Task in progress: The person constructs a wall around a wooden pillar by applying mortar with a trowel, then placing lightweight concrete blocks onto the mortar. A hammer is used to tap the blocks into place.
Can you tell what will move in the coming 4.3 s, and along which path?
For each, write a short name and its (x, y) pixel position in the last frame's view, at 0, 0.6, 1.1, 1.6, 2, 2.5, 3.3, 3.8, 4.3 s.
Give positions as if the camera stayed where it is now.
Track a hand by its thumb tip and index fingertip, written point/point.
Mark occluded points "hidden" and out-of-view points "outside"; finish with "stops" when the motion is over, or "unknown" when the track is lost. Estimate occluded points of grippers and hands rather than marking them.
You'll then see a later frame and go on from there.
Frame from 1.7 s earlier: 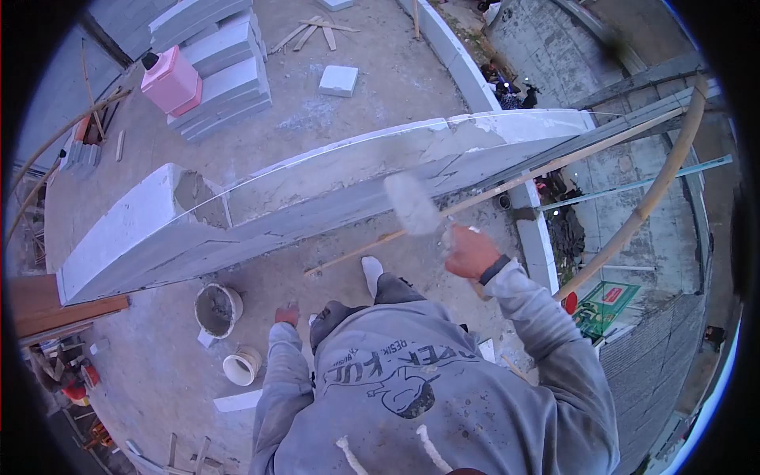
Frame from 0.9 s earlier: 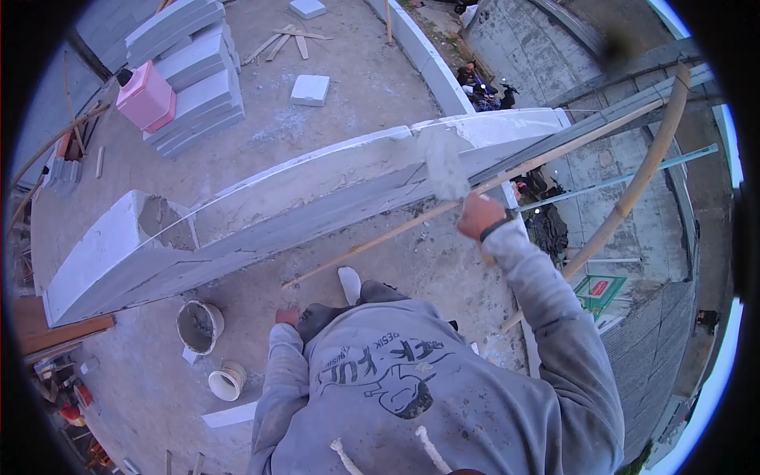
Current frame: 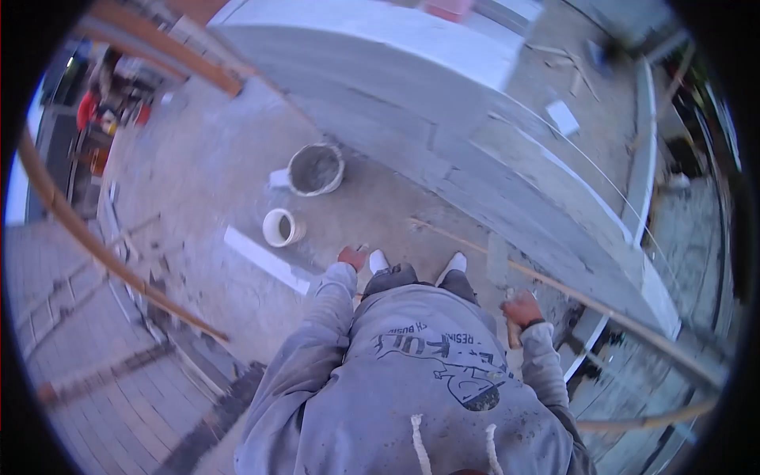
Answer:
mortar trowel with wooden handle: (499, 271) (342, 191) (351, 179) (337, 197) (327, 195) (450, 261) (608, 278) (618, 279) (522, 273)
left hand: (366, 249)/(359, 252) (283, 331)/(284, 332) (280, 231)/(288, 234) (285, 250)/(293, 254) (274, 250)/(281, 253) (312, 267)/(315, 264) (426, 275)/(424, 267) (447, 238)/(446, 240) (380, 279)/(379, 284)
right hand: (503, 307)/(507, 302) (333, 183)/(340, 177) (322, 172)/(326, 173) (307, 167)/(310, 167) (313, 173)/(314, 170) (472, 320)/(478, 310) (628, 323)/(632, 322) (631, 330)/(641, 321) (526, 299)/(528, 285)

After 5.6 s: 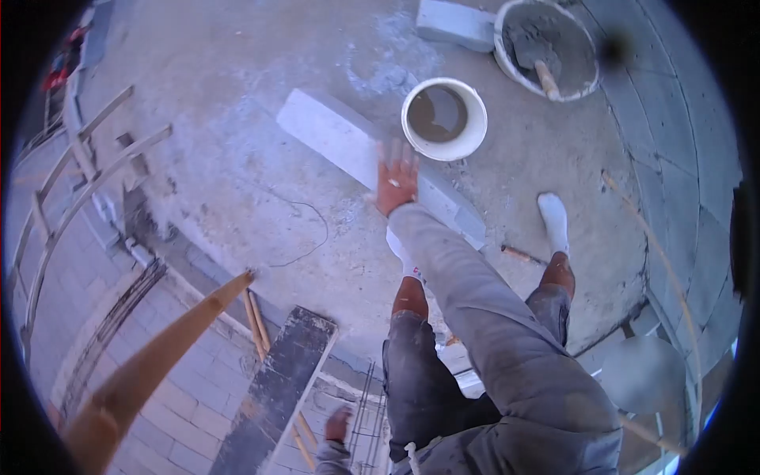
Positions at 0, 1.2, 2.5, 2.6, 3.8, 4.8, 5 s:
long white lightweight concrete block with chipped corner: (370, 162) (661, 371) hidden hidden hidden hidden hidden
left hand: (347, 414)/(349, 409) (632, 382)/(639, 380) unknown

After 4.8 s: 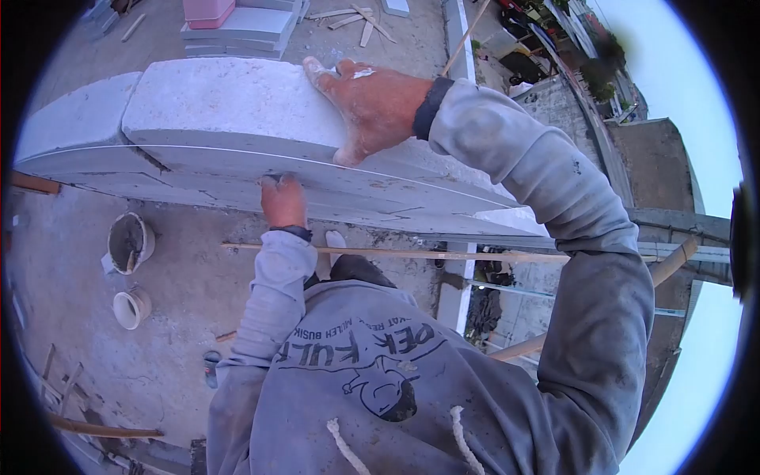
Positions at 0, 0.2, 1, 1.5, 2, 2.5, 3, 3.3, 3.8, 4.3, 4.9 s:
long white lightweight concrete block with chipped corner: (303, 128) (290, 124) (327, 138) (317, 138) (311, 147) (344, 153) (354, 157) (342, 160) (318, 157) (318, 152) (301, 143)
left hand: (289, 172)/(281, 175) (288, 192)/(274, 183) (164, 66)/(166, 61) (159, 61)/(156, 64) (159, 61)/(155, 61) (157, 58)/(149, 59) (158, 57)/(149, 64) (139, 80)/(141, 68) (163, 60)/(149, 66) (166, 59)/(154, 63) (162, 65)/(155, 66)
right hand: (353, 153)/(325, 62) (343, 162)/(318, 66) (465, 227)/(483, 208) (450, 219)/(457, 202) (453, 219)/(460, 200) (454, 218)/(464, 194) (457, 223)/(458, 200) (458, 220)/(458, 200) (454, 217)/(451, 193) (457, 223)/(464, 201) (356, 129)/(404, 86)

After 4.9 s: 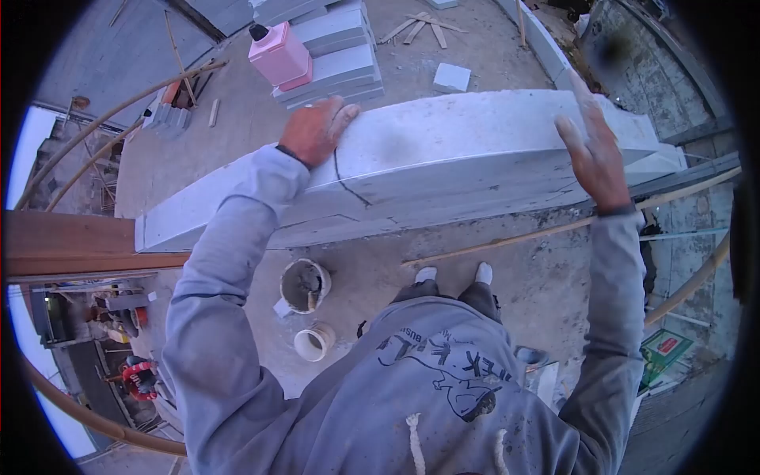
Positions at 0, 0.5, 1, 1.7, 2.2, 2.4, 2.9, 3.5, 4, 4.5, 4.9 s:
long white lightweight concrete block with chipped corner: (487, 148) (473, 150) (561, 120) (544, 138) stops
claw hammer with brown handle: hidden hidden hidden (428, 344) (435, 341) (439, 353) (605, 315) hidden hidden (700, 121) (698, 138)
left hand: (355, 111)/(339, 115) (355, 110)/(339, 114) (537, 179)/(528, 142) (475, 81)/(460, 62) (572, 128)/(513, 127) (560, 132)/(496, 117) (562, 131)/(513, 128) (557, 116)/(516, 131) (548, 120)/(522, 119) (535, 123)/(509, 117) (532, 123)/(506, 116)
right hand: (563, 128)/(573, 88) (546, 150)/(556, 120) (545, 160)/(547, 141) (435, 352)/(438, 354) (440, 348)/(445, 352) (438, 355)/(439, 355) (614, 320)/(611, 322) unknown

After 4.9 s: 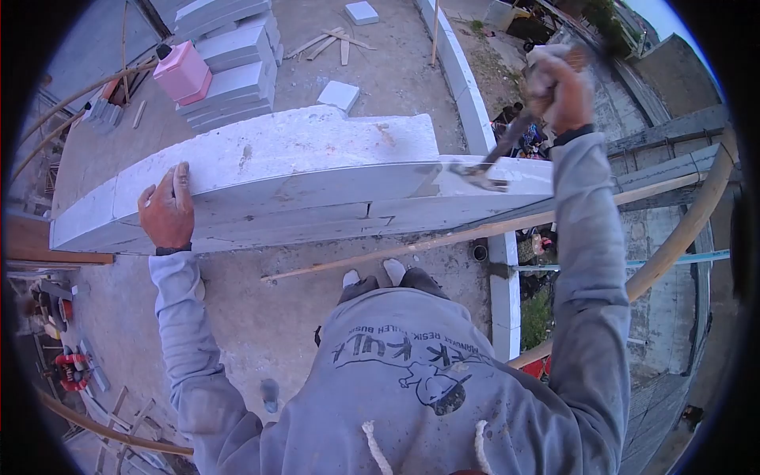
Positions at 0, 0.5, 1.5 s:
claw hammer with brown handle: (517, 128) (484, 104) (503, 37)
right hand: (544, 53)/(543, 53) (477, 32)/(488, 49) (488, 33)/(501, 38)

